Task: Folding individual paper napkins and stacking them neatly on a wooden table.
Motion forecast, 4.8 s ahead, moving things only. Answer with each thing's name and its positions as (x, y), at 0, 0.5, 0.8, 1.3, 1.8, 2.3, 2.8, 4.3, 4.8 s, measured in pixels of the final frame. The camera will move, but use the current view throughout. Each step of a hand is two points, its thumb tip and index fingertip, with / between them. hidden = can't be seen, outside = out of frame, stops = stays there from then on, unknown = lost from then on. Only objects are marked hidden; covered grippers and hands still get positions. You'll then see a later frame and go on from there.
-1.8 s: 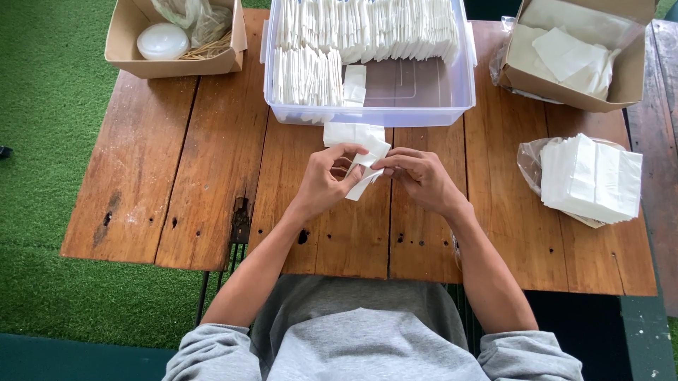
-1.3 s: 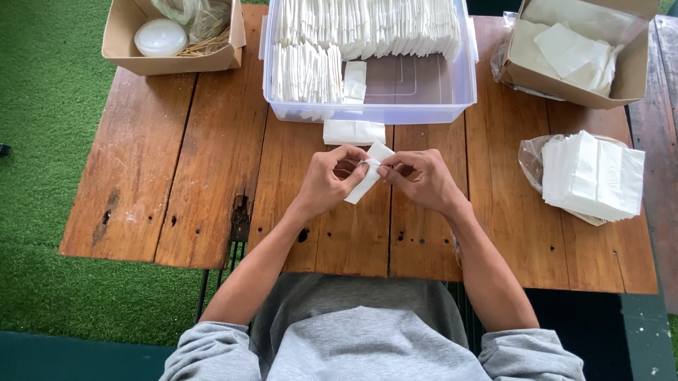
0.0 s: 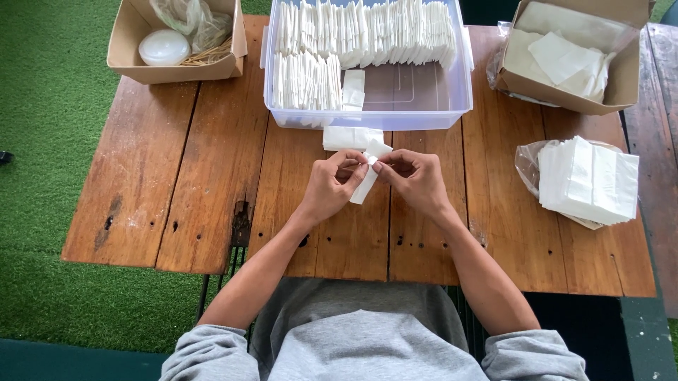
left hand: (364, 167)/(367, 165) (359, 168)/(368, 150) (361, 170)/(372, 149) (373, 179)/(369, 149) (366, 168)/(362, 145) (359, 165)/(359, 147) (356, 161)/(360, 144) (368, 162)/(367, 154) (365, 162)/(368, 154)

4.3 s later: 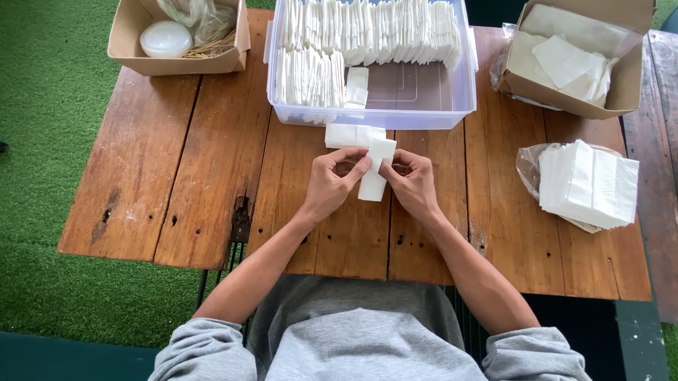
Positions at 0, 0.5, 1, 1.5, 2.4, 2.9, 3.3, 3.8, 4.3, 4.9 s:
white folded paper napkin: (376, 169) (380, 168) (376, 167) (365, 170) (367, 170) (367, 169) (368, 169) (380, 157) (362, 157) (367, 148)
left hand: (371, 160)/(369, 152) (368, 160)/(371, 152) (364, 158)/(365, 152) (374, 165)/(366, 152) (369, 159)/(360, 147) (365, 154)/(359, 145) (367, 157)/(359, 143) (377, 172)/(367, 149) (360, 151)/(343, 125) (366, 163)/(348, 127)
right hand: (374, 159)/(376, 165) (375, 158)/(376, 158) (377, 161)/(376, 157) (376, 158)/(366, 162) (375, 160)/(371, 162) (364, 172)/(367, 152) (364, 173)/(366, 160) (384, 150)/(384, 149) (372, 164)/(374, 155) (376, 158)/(372, 155)

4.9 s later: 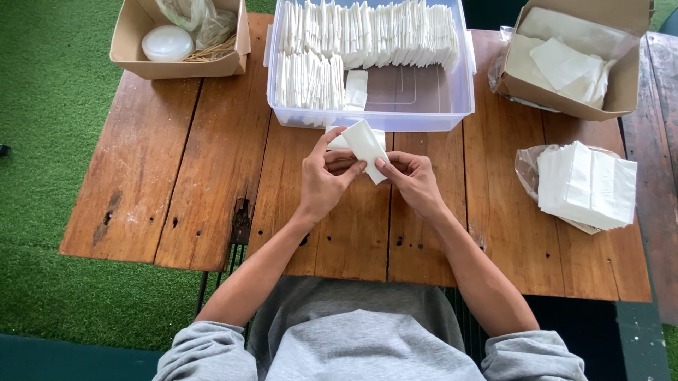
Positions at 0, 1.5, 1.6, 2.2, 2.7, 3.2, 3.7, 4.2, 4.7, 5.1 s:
white folded paper napkin: (367, 150) (379, 162) (378, 160) (371, 159) (361, 165) (364, 158) (366, 159) (372, 166) stops
left hand: (365, 165)/(347, 130) (369, 174)/(375, 174) (366, 173)/(373, 170) (361, 162)/(352, 147) (355, 153)/(343, 144) (369, 167)/(364, 146) (363, 158)/(367, 151) (371, 169)/(375, 161) stops
right hand: (375, 160)/(371, 157) (383, 155)/(382, 158) (381, 155)/(385, 145) (391, 151)/(388, 156) (378, 163)/(375, 158) (367, 168)/(370, 158) (372, 165)/(372, 165) (382, 156)/(380, 154) (386, 153)/(385, 152) (382, 158)/(382, 158)

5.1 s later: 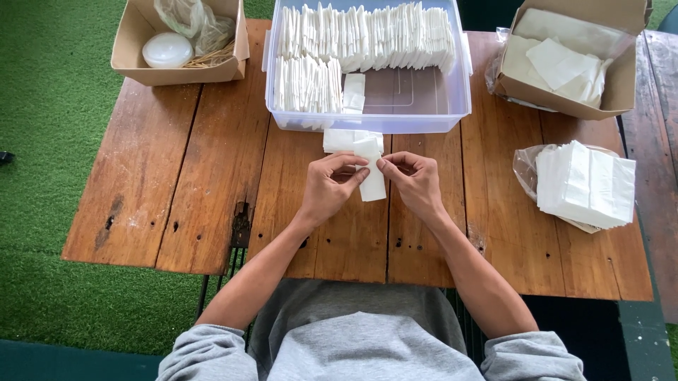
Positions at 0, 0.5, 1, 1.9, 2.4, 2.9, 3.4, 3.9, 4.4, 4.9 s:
white folded paper napkin: (370, 169) (367, 166) (361, 161) (358, 142) (357, 141) (366, 148) (369, 150) (368, 170) (368, 152) (350, 141)
left hand: (368, 170)/(369, 161) (364, 166)/(365, 158) (358, 161)/(358, 151) (363, 172)/(357, 140) (365, 171)/(356, 139) (371, 181)/(366, 146) (372, 184)/(368, 144) (345, 166)/(376, 161) (351, 164)/(345, 168) (330, 147)/(318, 130)
right hand: (379, 160)/(379, 159) (377, 161)/(378, 160) (373, 168)/(372, 168) (375, 164)/(374, 165) (377, 165)/(375, 166) (383, 156)/(381, 156) (383, 158)/(381, 158) (377, 181)/(377, 155) (381, 153)/(388, 132) (380, 148)/(391, 120)

